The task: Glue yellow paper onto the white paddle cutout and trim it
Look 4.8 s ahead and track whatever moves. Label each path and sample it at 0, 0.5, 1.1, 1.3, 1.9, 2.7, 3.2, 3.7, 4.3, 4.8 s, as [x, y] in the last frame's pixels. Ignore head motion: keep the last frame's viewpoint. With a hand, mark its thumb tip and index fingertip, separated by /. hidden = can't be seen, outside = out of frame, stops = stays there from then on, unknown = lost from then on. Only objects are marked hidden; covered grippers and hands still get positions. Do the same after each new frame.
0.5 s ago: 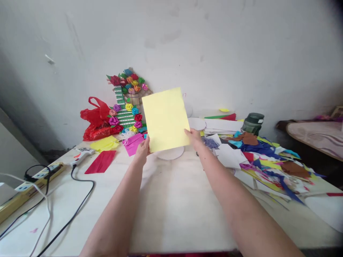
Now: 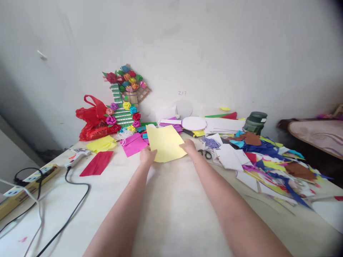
yellow paper sheet: [166, 143] [164, 138] [166, 131] [166, 130] [168, 133] [162, 129] [162, 129] [162, 132] [161, 133] [162, 134]
white paddle cutout: [151, 126] [149, 118] [159, 98] [163, 96] [170, 101] [169, 95] [168, 96] [167, 101] [167, 103] [168, 106]
right hand: [180, 146]/[181, 146] [178, 143]/[181, 137] [178, 145]/[181, 140] [178, 145]/[181, 140] [179, 149]/[178, 145] [174, 146]/[176, 141] [177, 144]/[182, 134] stops

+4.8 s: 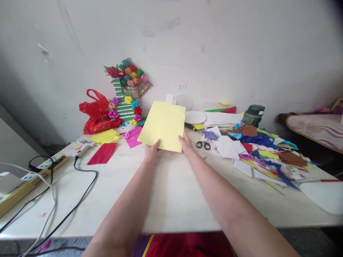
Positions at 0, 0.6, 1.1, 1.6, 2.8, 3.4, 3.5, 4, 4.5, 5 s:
white paddle cutout: [169, 99] [169, 98] [169, 96] [169, 99] [157, 100] [162, 94] [163, 94] [170, 96] [175, 99] [167, 103]
left hand: [160, 141]/[155, 136] [160, 140]/[156, 136] [160, 140]/[156, 136] [161, 140]/[156, 136] [153, 139]/[151, 137] [155, 139]/[153, 137] [155, 139]/[153, 137] [156, 139]/[155, 138] [159, 140]/[157, 138] [139, 134]/[150, 135]
right hand: [178, 136]/[181, 127] [179, 136]/[182, 128] [179, 136]/[183, 127] [180, 135]/[183, 128] [173, 138]/[173, 136] [174, 138]/[176, 133] [175, 137]/[177, 131] [180, 135]/[182, 129] stops

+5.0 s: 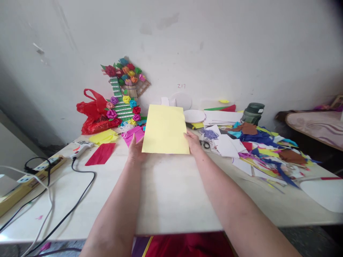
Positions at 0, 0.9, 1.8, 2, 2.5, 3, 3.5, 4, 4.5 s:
white paddle cutout: [165, 101] [157, 85] [156, 92] [157, 94] [157, 97] stops
left hand: [138, 134]/[149, 135] [151, 138]/[150, 135] [151, 139]/[149, 135] stops

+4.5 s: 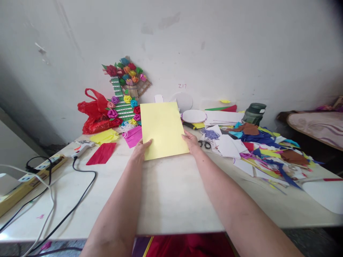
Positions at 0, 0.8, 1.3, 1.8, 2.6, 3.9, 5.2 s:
yellow paper sheet: [163, 130] [163, 131] [164, 131] [164, 134] [163, 131] [164, 132] [151, 125]
white paddle cutout: [159, 99] [158, 100] [159, 100] [159, 106] [159, 96] [158, 101] [130, 103]
right hand: [182, 135]/[182, 128] [182, 136]/[182, 129] [182, 136]/[182, 129] [182, 137]/[182, 130] [181, 136]/[181, 135] [183, 136]/[182, 134] [175, 133]/[172, 136]

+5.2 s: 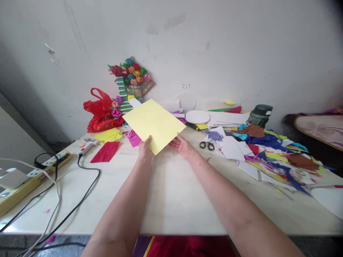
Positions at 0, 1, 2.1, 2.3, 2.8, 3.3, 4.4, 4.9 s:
yellow paper sheet: [154, 125] [161, 130] [164, 135] [164, 137] [164, 139] [165, 139] [167, 125] [161, 124]
white paddle cutout: [135, 103] [132, 113] [128, 124] [125, 128] [126, 133] [126, 135] [141, 105] [136, 103]
left hand: [152, 136]/[148, 133] [146, 135]/[146, 135] [130, 133]/[126, 136] [134, 132]/[130, 136] [139, 137]/[137, 140] [140, 139]/[139, 138] [160, 134]/[160, 137] [168, 140]/[166, 138]
right hand: [178, 134]/[175, 136] [180, 138]/[180, 136] [185, 139]/[184, 137] [184, 141]/[183, 137] [186, 141]/[184, 138] [188, 140]/[185, 138] [186, 134]/[187, 134] [179, 136]/[179, 135]

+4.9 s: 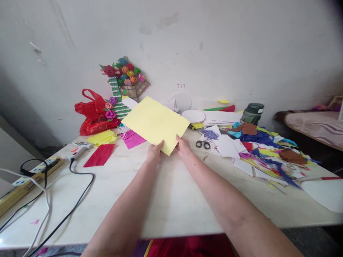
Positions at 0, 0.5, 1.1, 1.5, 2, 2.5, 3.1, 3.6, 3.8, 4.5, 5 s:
yellow paper sheet: [156, 124] [157, 124] [158, 123] [158, 123] [158, 124] [160, 128] [163, 132] [164, 137] [164, 137] [164, 137] [161, 137]
white paddle cutout: [130, 104] [136, 100] [139, 94] [141, 94] [142, 94] [149, 102] [156, 108] [159, 120] stops
left hand: [165, 140]/[162, 138] [161, 141]/[159, 138] [161, 140]/[159, 137] [161, 141]/[159, 137] [160, 141]/[158, 136] [159, 143]/[156, 138] [160, 145]/[157, 140] [160, 147]/[157, 143] [160, 147]/[157, 143] [158, 146]/[153, 143] [156, 148]/[151, 143]
right hand: [175, 136]/[175, 135] [175, 137]/[175, 136] [173, 137]/[174, 135] [172, 137]/[172, 135] [171, 139]/[171, 136] [179, 136]/[180, 133] [182, 137]/[183, 135] [181, 141]/[181, 136] [181, 141]/[181, 137] [179, 141]/[179, 138] [173, 143]/[174, 137]

